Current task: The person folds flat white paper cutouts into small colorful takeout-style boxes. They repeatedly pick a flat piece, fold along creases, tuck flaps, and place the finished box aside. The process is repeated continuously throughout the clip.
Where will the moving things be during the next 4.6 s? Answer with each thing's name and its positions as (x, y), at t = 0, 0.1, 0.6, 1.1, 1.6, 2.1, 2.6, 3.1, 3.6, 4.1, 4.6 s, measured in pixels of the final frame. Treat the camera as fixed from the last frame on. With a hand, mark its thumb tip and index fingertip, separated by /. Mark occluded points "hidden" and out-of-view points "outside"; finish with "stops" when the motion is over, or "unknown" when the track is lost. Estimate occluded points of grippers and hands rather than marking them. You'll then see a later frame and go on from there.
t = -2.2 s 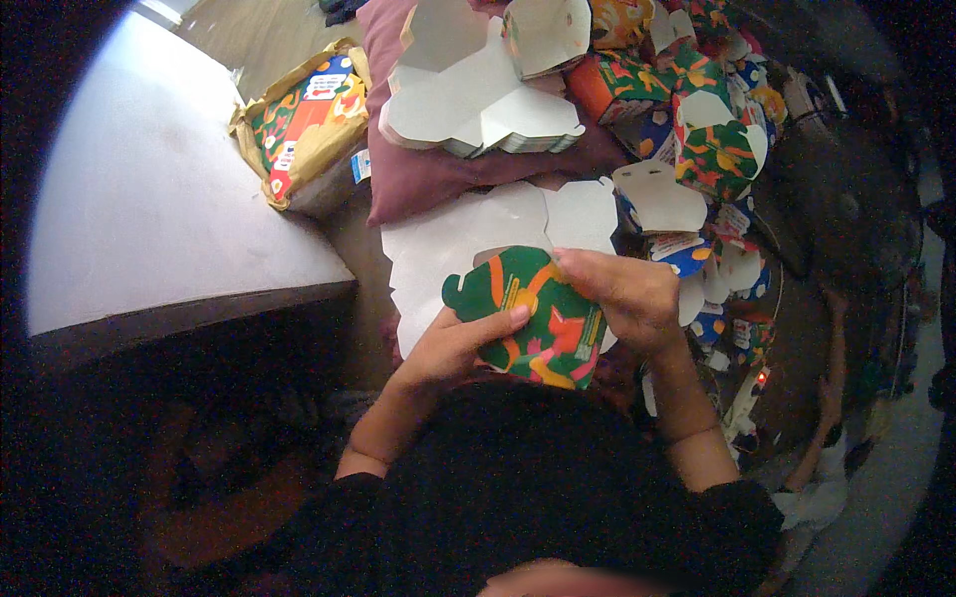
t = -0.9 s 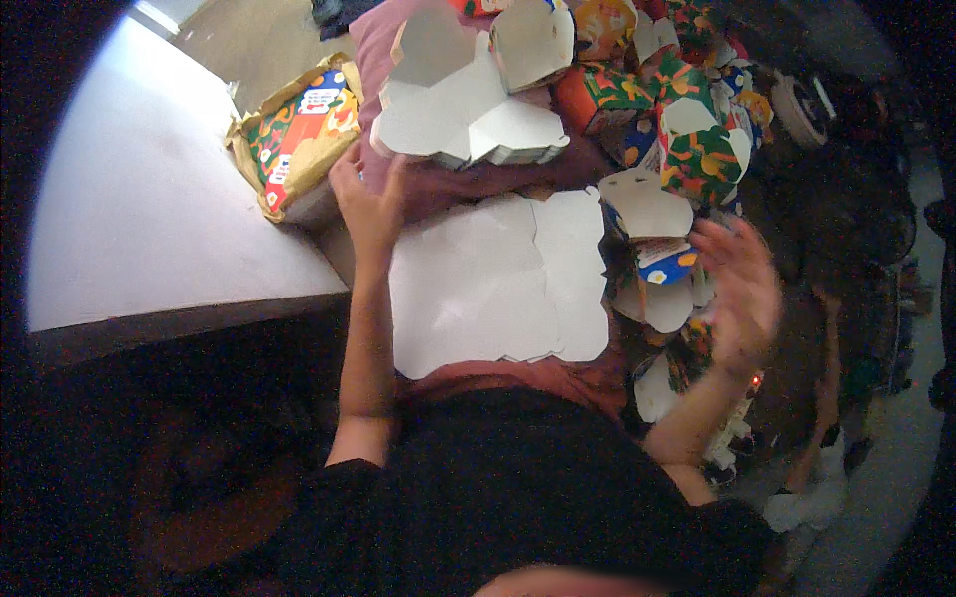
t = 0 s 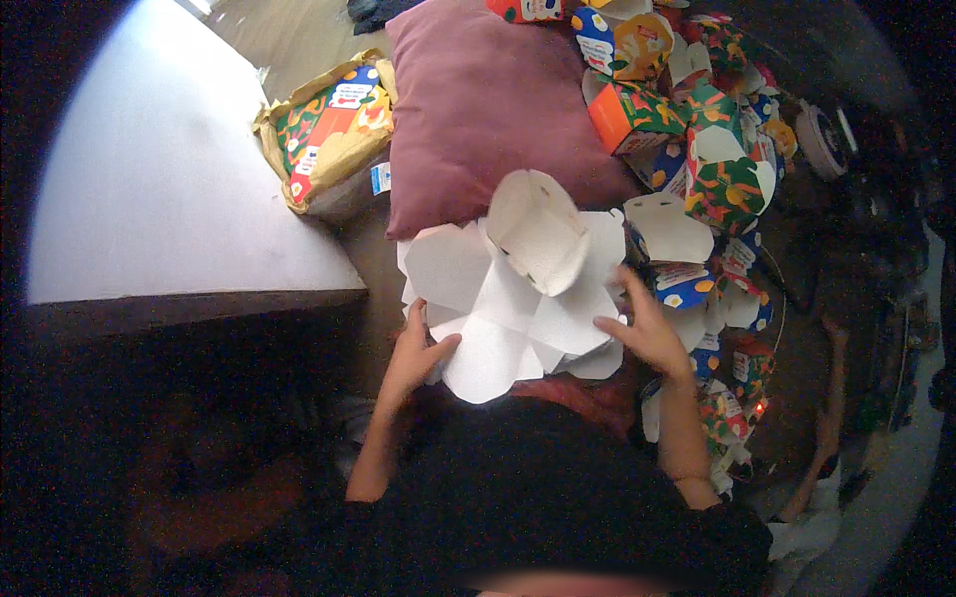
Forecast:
stack of flat white box cutouts: (508, 306) (507, 305) (510, 297) (509, 297) (526, 287) (503, 290) (509, 288) (521, 308) (511, 296) (510, 287) (497, 258)
open colorful paper takeout box: (538, 233) (526, 232) (565, 134) (571, 77) stops
foldable printed paper box cutout: hidden hidden hidden hidden hidden hidden hidden hidden hidden (514, 281) (521, 333)
left hand: (454, 334)/(422, 296) (449, 333)/(416, 295) (438, 293)/(402, 260) (445, 287)/(423, 270) (423, 263)/(406, 241) (437, 279)/(403, 258) (436, 273)/(410, 243) (430, 304)/(410, 267) (449, 278)/(429, 252) (436, 250)/(429, 231) (413, 303)/(519, 268)
right hand: (599, 316)/(614, 270) (591, 311)/(616, 244) (599, 169)/(591, 144) (605, 261)/(585, 241) (633, 279)/(635, 244) (625, 284)/(615, 281) (596, 315)/(608, 296) (565, 216)/(566, 186) (587, 294)/(598, 269) (611, 278)/(595, 258) (604, 366)/(595, 321)

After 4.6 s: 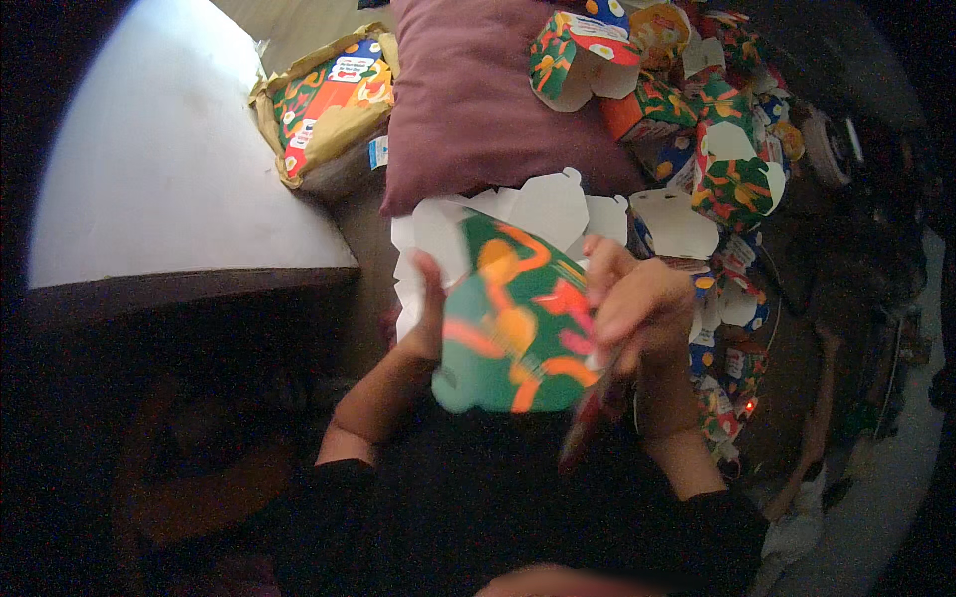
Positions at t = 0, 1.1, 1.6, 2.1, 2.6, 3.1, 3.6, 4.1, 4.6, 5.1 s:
foldable printed paper box cutout: (523, 321) (518, 352) (534, 337) (541, 334) (541, 281) (502, 265) (511, 243) (526, 303) (544, 317) (541, 321)
left hand: (408, 285)/(521, 252) (532, 366)/(542, 363) (551, 368)/(562, 331) (555, 347)/(568, 305) (460, 251)/(561, 240) (444, 248)/(506, 232) (520, 295)/(514, 260) (527, 354)/(542, 278) (537, 339)/(549, 301) (545, 344)/(545, 276)
right hand: (609, 360)/(603, 313) (566, 357)/(570, 313) (612, 294)/(610, 271) (609, 319)/(599, 286) (621, 320)/(631, 241) (567, 321)/(573, 299) (570, 296)/(594, 290) (562, 358)/(572, 237) (596, 281)/(585, 250) (597, 328)/(585, 281)

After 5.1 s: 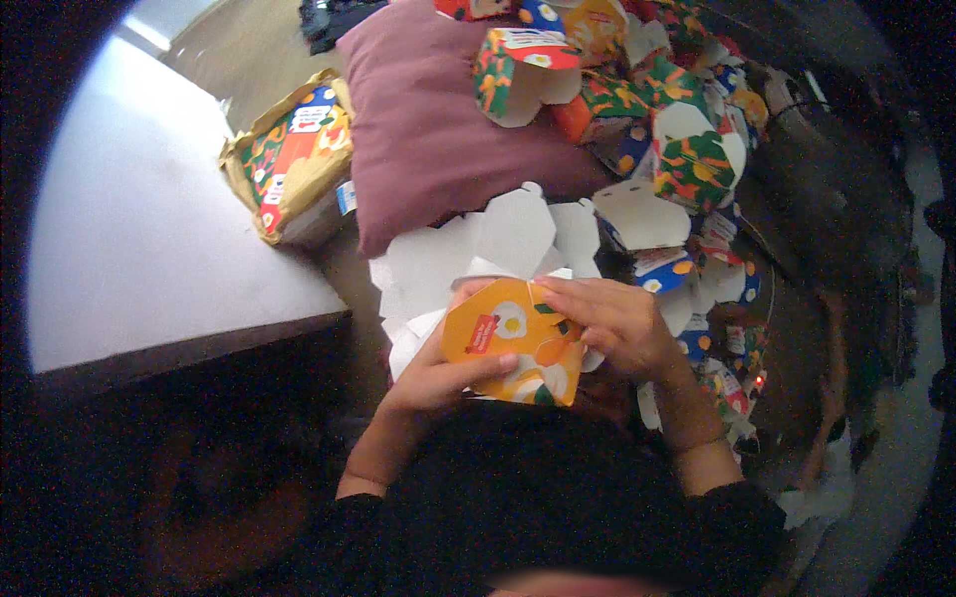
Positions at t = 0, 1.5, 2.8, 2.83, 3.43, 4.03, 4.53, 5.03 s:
foldable printed paper box cutout: hidden (492, 301) (445, 265) (446, 274) (486, 343) (521, 353) (514, 352) (504, 336)
left hand: (518, 361)/(512, 294) (437, 303)/(406, 272) (484, 359)/(493, 301) (489, 352)/(492, 296) (513, 372)/(531, 337) (517, 344)/(529, 313) (537, 383)/(528, 301) (513, 389)/(569, 314)
right hand: (567, 338)/(549, 293) (561, 320)/(582, 282) (538, 354)/(563, 327) (537, 350)/(564, 324) (548, 369)/(546, 302) (587, 327)/(566, 300) (592, 318)/(576, 289) (580, 390)/(561, 344)

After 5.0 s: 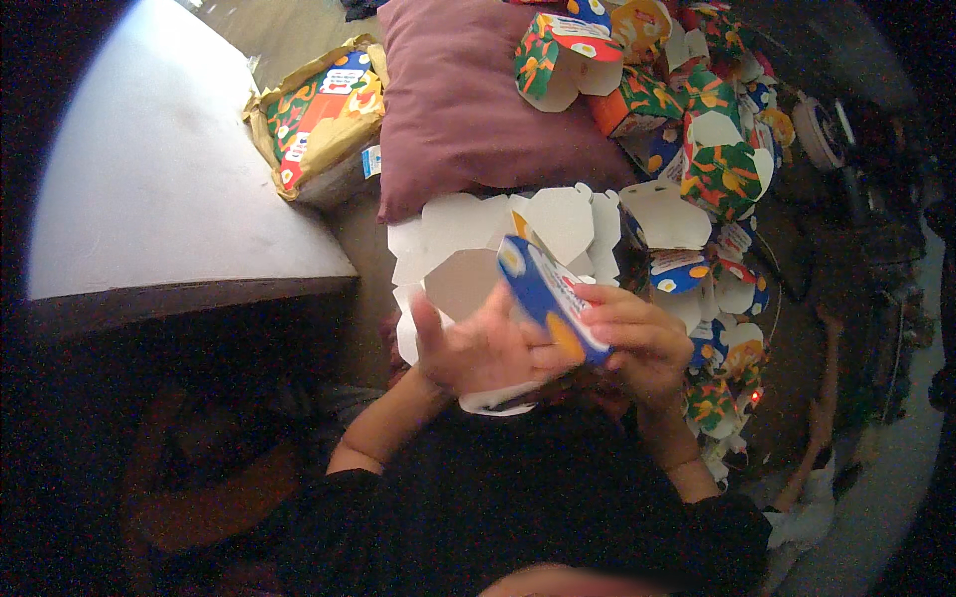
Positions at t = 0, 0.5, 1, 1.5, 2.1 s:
foldable printed paper box cutout: (530, 310) (506, 289) (514, 249) (530, 276) (551, 338)
left hand: (537, 363)/(592, 299) (426, 271)/(512, 249) (532, 310)/(538, 285) (534, 333)/(538, 281) (541, 371)/(553, 364)
right hand: (601, 372)/(587, 325) (563, 344)/(568, 333) (570, 291)/(583, 283) (591, 340)/(609, 220) (580, 309)/(570, 285)

